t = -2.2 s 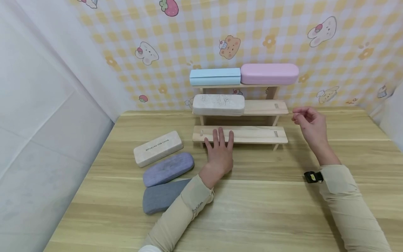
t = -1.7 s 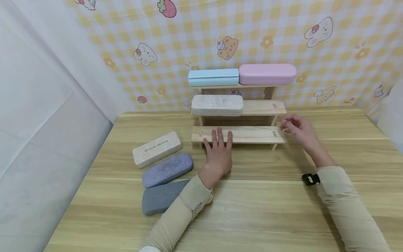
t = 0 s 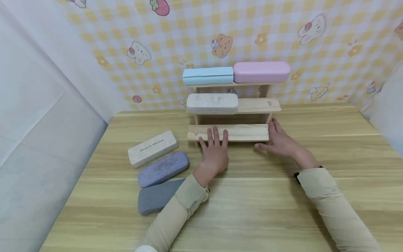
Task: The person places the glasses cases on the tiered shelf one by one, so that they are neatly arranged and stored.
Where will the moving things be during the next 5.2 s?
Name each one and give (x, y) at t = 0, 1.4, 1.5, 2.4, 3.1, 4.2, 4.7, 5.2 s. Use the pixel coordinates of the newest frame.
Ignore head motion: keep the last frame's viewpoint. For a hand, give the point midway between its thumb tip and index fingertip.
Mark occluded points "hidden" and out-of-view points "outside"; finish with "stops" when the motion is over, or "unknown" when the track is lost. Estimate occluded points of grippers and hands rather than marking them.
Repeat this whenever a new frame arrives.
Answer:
beige glasses case with black lettering: (153, 148) (153, 148) (153, 148) (155, 147) (155, 145) (165, 142) (177, 137) (201, 128)
left hand: (225, 142) (147, 141) (145, 145) (143, 152) (143, 150) (150, 144) (161, 139) (185, 128)

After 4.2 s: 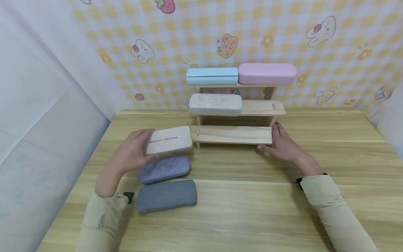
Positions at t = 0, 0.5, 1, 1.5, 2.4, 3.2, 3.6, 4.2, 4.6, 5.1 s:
beige glasses case with black lettering: (167, 142) (179, 137) (204, 129) (232, 124) (264, 126) (279, 113) (277, 105) (274, 104) stops
left hand: (151, 143) (162, 139) (188, 128) (213, 120) (247, 121) (263, 109) (263, 103) (262, 102) stops
right hand: (265, 133) (265, 134) (265, 134) (264, 134) (255, 138) (264, 132) stops

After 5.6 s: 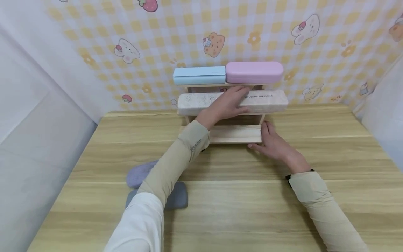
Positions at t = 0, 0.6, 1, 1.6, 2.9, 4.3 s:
purple glasses case: (140, 173) (140, 173) (140, 173) (140, 173) (154, 170) (174, 153)
left hand: (249, 99) (178, 138) (136, 164) (137, 169) (141, 174) (157, 153)

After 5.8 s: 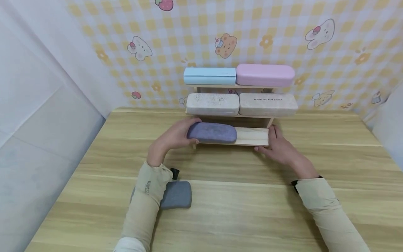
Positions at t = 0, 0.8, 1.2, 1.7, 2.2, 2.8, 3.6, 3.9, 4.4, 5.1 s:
dark gray glasses case: (174, 195) (174, 195) (174, 195) (174, 195) (174, 195) (165, 199) (186, 192) (206, 174) (254, 145) (277, 133)
left hand: (197, 131) (194, 130) (193, 129) (175, 130) (140, 184) (144, 199) (163, 183) (182, 169) (232, 144) (257, 131)
right hand: (261, 136) (261, 136) (262, 136) (262, 136) (262, 136) (262, 136) (264, 136) (274, 134) (294, 131) (302, 131)

